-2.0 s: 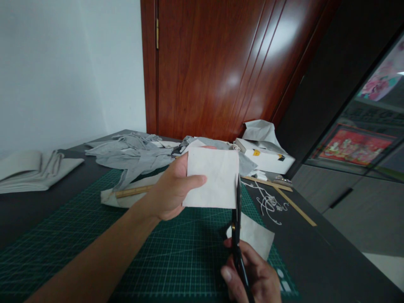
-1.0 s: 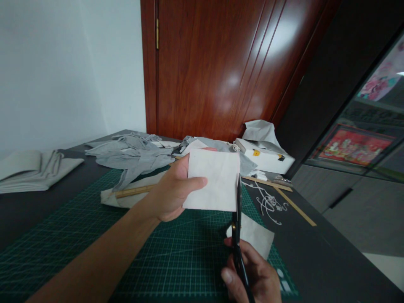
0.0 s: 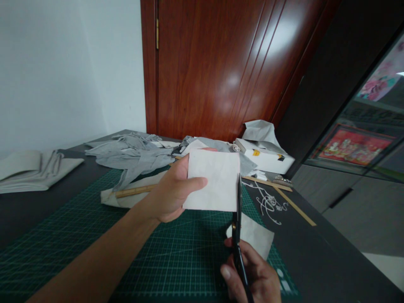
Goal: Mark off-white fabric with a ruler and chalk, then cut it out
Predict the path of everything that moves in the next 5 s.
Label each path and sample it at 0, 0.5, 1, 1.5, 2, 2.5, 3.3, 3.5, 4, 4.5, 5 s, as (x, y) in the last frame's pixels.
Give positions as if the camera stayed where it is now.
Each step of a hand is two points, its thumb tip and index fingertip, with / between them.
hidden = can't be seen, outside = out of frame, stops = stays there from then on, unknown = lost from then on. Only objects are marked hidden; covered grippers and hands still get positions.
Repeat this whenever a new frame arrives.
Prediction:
off-white fabric square: (213, 180) (213, 180) (213, 183) (213, 183) (213, 183) (213, 183) (215, 186) (215, 186) (215, 186) (214, 188) (211, 190)
left hand: (218, 183)/(215, 153) (218, 182)/(215, 153) (216, 190)/(216, 155) (217, 189)/(216, 156) (215, 193)/(215, 157) (215, 188)/(214, 156) (217, 190)/(216, 158) (217, 189)/(216, 158) (218, 189)/(216, 158) (219, 191)/(217, 161) (222, 187)/(218, 170)

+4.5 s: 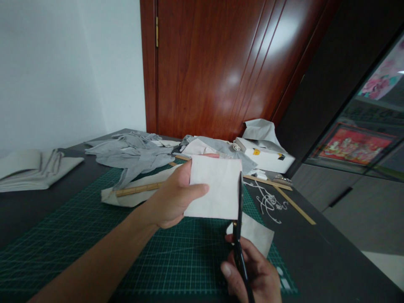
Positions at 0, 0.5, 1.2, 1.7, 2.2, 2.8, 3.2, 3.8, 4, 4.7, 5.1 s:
off-white fabric square: (215, 187) (211, 189) (211, 192) (211, 192) (211, 192) (210, 192) (210, 192) (211, 195) stops
left hand: (219, 190)/(218, 160) (223, 186)/(218, 169) (218, 184)/(214, 178) (217, 185)/(214, 178) (217, 185)/(214, 179) (216, 185)/(214, 178) (215, 185)/(212, 179) (217, 188)/(214, 182) stops
right hand: (221, 262)/(225, 239) (220, 264)/(223, 242) (218, 269)/(223, 242) (218, 266)/(223, 245) (218, 266)/(222, 246) (218, 266)/(223, 246) (216, 267)/(223, 245) (219, 266)/(223, 243) (220, 264)/(223, 244) stops

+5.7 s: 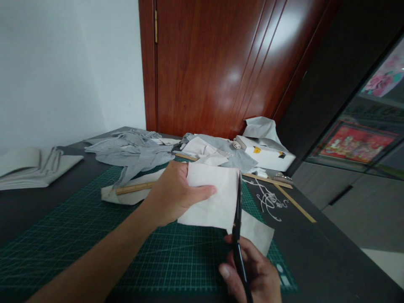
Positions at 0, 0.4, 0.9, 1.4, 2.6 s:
off-white fabric square: (210, 196) (211, 197) (211, 197) (211, 199) (202, 199)
left hand: (217, 189)/(213, 183) (217, 191)/(213, 186) (216, 190)/(213, 185) (218, 194)/(217, 187) (212, 195)/(208, 191)
right hand: (218, 263)/(224, 241) (218, 259)/(223, 241) (217, 260)/(223, 241) (219, 258)/(224, 238) (219, 251)/(223, 238)

